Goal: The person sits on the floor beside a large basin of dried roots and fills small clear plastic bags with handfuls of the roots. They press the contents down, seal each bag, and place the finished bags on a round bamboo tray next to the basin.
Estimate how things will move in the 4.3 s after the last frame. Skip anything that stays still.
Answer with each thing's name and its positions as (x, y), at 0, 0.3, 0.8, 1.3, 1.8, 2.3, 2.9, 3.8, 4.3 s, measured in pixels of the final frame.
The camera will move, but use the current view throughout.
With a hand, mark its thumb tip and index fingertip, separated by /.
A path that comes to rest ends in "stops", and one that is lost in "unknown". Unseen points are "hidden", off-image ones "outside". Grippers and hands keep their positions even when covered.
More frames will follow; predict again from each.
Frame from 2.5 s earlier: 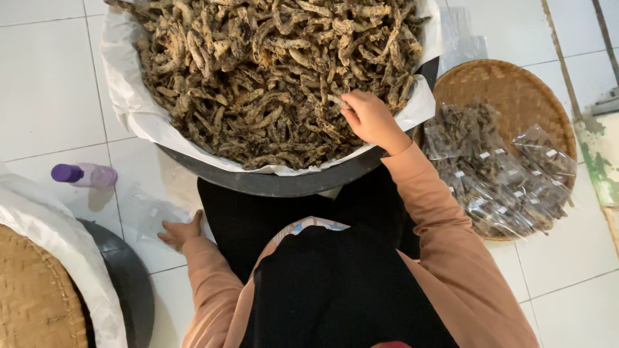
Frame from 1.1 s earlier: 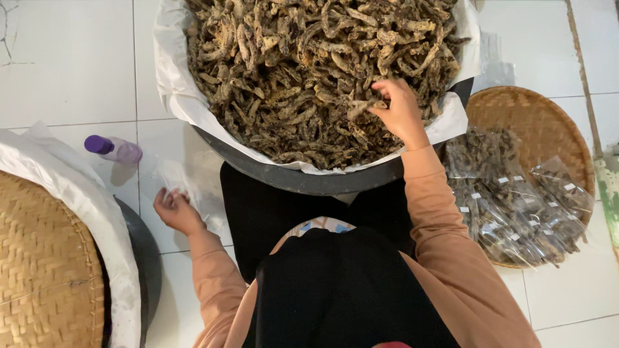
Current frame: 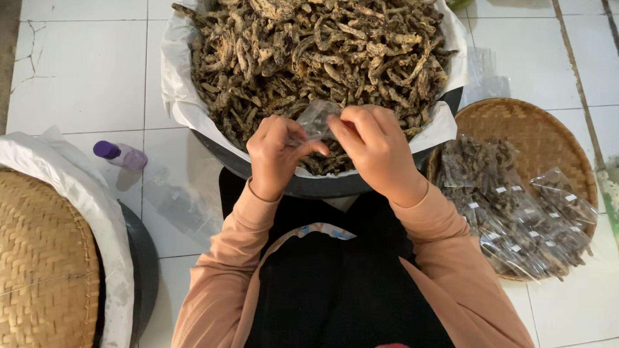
clear plastic bag with white label: (315, 122) (278, 138) (249, 124) (244, 166) (245, 160) (198, 139) (220, 128) (305, 97) (293, 93)
small bunch of dried roots: hidden hidden hidden hidden hidden hidden (280, 55) (354, 67) (336, 71)
left hand: (328, 144)/(299, 135) (315, 152)/(306, 145) (270, 171)/(240, 126) (190, 172)/(157, 115) (201, 157)/(177, 119) (135, 153)/(145, 150) (158, 130)/(177, 123) (263, 101)/(290, 92) (251, 103)/(278, 92)
right hand: (342, 136)/(333, 123) (312, 172)/(307, 155) (273, 176)/(244, 168) (247, 188)/(217, 187) (241, 182)/(211, 174) (255, 94)/(248, 49) (289, 58)/(279, 40) (390, 67)/(390, 58) (380, 51)/(376, 47)

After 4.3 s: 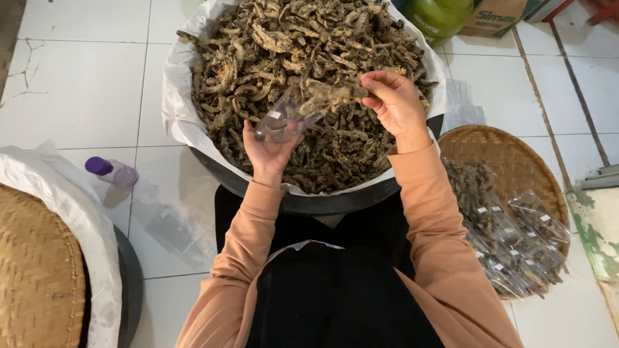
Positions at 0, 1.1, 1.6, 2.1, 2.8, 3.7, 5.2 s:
clear plastic bag with white label: (286, 116) (300, 130) (290, 122) (284, 113) (280, 115) (259, 122) (280, 125)
small bunch of dried roots: (329, 97) (301, 127) (286, 122) (283, 115) (273, 117) (255, 124) hidden
small bunch of dried roots: hidden hidden hidden hidden hidden (313, 111) (291, 123)
left hand: (246, 124)/(272, 115) (246, 129)/(275, 118) (255, 120)/(271, 105) (278, 128)/(284, 118) (248, 140)/(288, 115) (214, 124)/(237, 108) (258, 119)/(269, 113)
right hand: (369, 80)/(366, 77) (319, 141)/(312, 135) (313, 159)/(303, 151) (312, 148)/(311, 139) (297, 154)/(308, 125) (317, 133)/(305, 102) (303, 141)/(299, 131)

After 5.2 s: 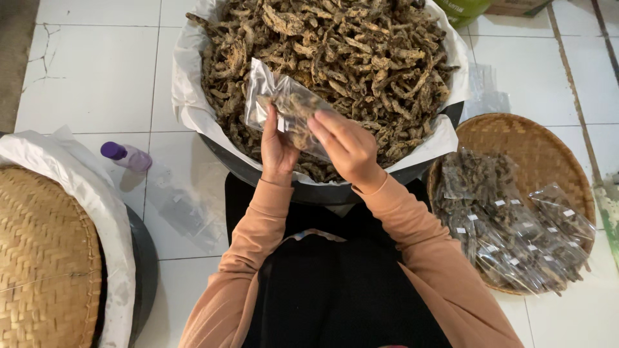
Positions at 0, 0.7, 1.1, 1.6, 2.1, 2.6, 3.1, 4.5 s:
clear plastic bag with white label: (290, 111) (287, 111) (294, 113) (284, 111) (274, 108) (268, 101) (261, 110) (279, 119)
left hand: (268, 105)/(280, 98) (258, 112)/(273, 100) (264, 112)/(281, 101) (267, 115)/(277, 108) (260, 111)/(269, 98) (220, 115)/(246, 92) (244, 118)/(257, 107) (276, 121)/(285, 112)
right hand: (313, 128)/(309, 118) (327, 136)/(312, 116) (328, 123)/(326, 107) (325, 126)/(315, 111) (304, 130)/(297, 120) (293, 152)/(286, 120) (288, 142)/(276, 115) (311, 131)/(285, 105)

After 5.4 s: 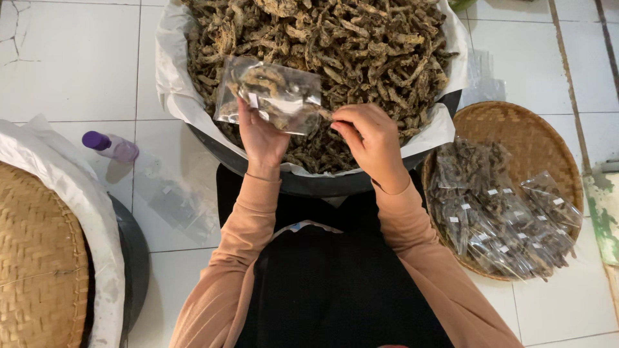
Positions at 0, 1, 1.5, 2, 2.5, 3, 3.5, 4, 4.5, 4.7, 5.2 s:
clear plastic bag with white label: (270, 96) (259, 97) (281, 99) (340, 93) (513, 113) (472, 161) (469, 169) stops
clear plastic bag with white label: hidden hidden hidden hidden hidden (170, 177) (180, 205) (176, 189) (368, 143) (336, 144) (286, 148)
thin dried root: hidden (339, 137) (323, 125) hidden hidden hidden hidden hidden hidden hidden hidden
left hand: (238, 102)/(259, 89) (247, 94)/(256, 84) (255, 95)/(276, 84) (328, 97)/(338, 91) (408, 146)/(400, 125) (202, 182)/(163, 162) (216, 211)/(194, 193) (190, 180)/(187, 179) (345, 220)/(349, 184) (307, 175)/(311, 128) (248, 122)/(258, 138)
right hand: (331, 125)/(335, 116) (333, 151)/(336, 135) (342, 139)/(346, 137) (359, 123)/(356, 107) (449, 146)/(487, 122) (441, 156)/(460, 138) (434, 154)/(443, 143) (432, 146)/(438, 134) (376, 111)/(375, 93) (369, 110)/(395, 83) (358, 155)/(383, 141)

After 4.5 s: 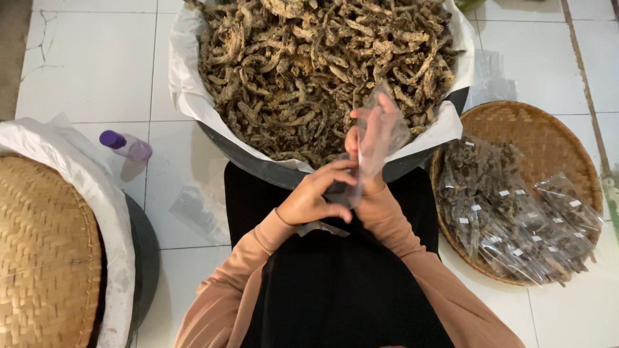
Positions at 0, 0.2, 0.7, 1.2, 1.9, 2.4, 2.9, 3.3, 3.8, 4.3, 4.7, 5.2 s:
clear plastic bag with white label: (374, 140) (342, 142) (293, 147) (284, 114) (312, 110) (311, 121) (292, 129) (300, 125) (309, 121) (312, 104) (302, 108) (314, 106)
large handful of dried roots: hidden hidden hidden hidden hidden hidden hidden (384, 119) (388, 107) (420, 32) (343, 70) (348, 76)
left hand: (351, 217)/(355, 181) (312, 171)/(317, 125) (256, 122)/(266, 137) (281, 114)/(270, 121) (324, 151)/(323, 117) (285, 158)/(262, 108) (270, 102)/(255, 83) (260, 104)/(281, 105) (273, 101)/(294, 104) (269, 107)/(293, 102) (269, 114)/(298, 101) (275, 113)/(303, 99)
right hand: (382, 109)/(382, 92) (375, 108)/(401, 81) (364, 152)/(388, 137) (316, 172)/(305, 158) (348, 155)/(346, 125) (316, 167)/(318, 125) (322, 168)/(308, 148) (401, 126)/(377, 120) (397, 118)/(388, 99) (407, 47)/(418, 9) (333, 91)/(347, 50) (335, 91)/(343, 61)

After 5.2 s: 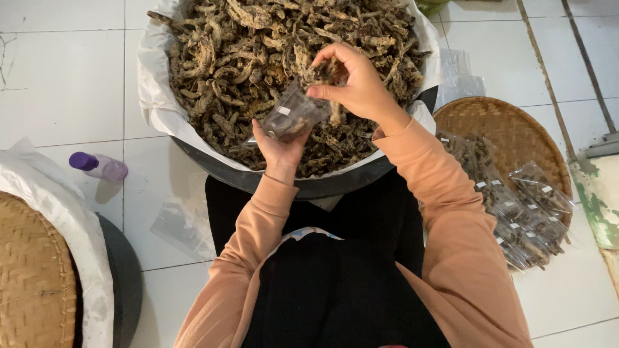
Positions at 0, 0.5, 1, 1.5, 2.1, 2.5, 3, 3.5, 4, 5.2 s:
clear plastic bag with white label: (291, 113) (282, 101) (279, 104) (262, 111) (280, 113) (283, 104) (284, 104) (280, 97) (261, 100) (264, 114)
large handful of dried roots: (321, 82) (285, 103) (270, 104) (251, 107) (267, 109) (270, 104) (272, 105) (270, 97) (253, 102) (254, 115)
dried root piece: hidden hidden hidden (322, 119) (309, 124) (305, 110) (307, 114) (304, 99) hidden hidden
left hand: (253, 122)/(280, 107) (237, 118)/(262, 98) (234, 104)/(255, 85) (221, 112)/(238, 97) (239, 106)/(263, 90) (252, 105)/(266, 96) (246, 96)/(264, 89) (251, 101)/(263, 91) (214, 103)/(237, 89) (226, 120)/(243, 102)
right hand: (309, 98)/(315, 68) (318, 101)/(322, 91) (301, 137)/(289, 117) (328, 135)/(316, 119) (332, 138)/(336, 139) (323, 125)/(326, 126) (326, 132)/(330, 137) (318, 116)/(319, 115) (318, 113)/(305, 99) (321, 133)/(315, 112)

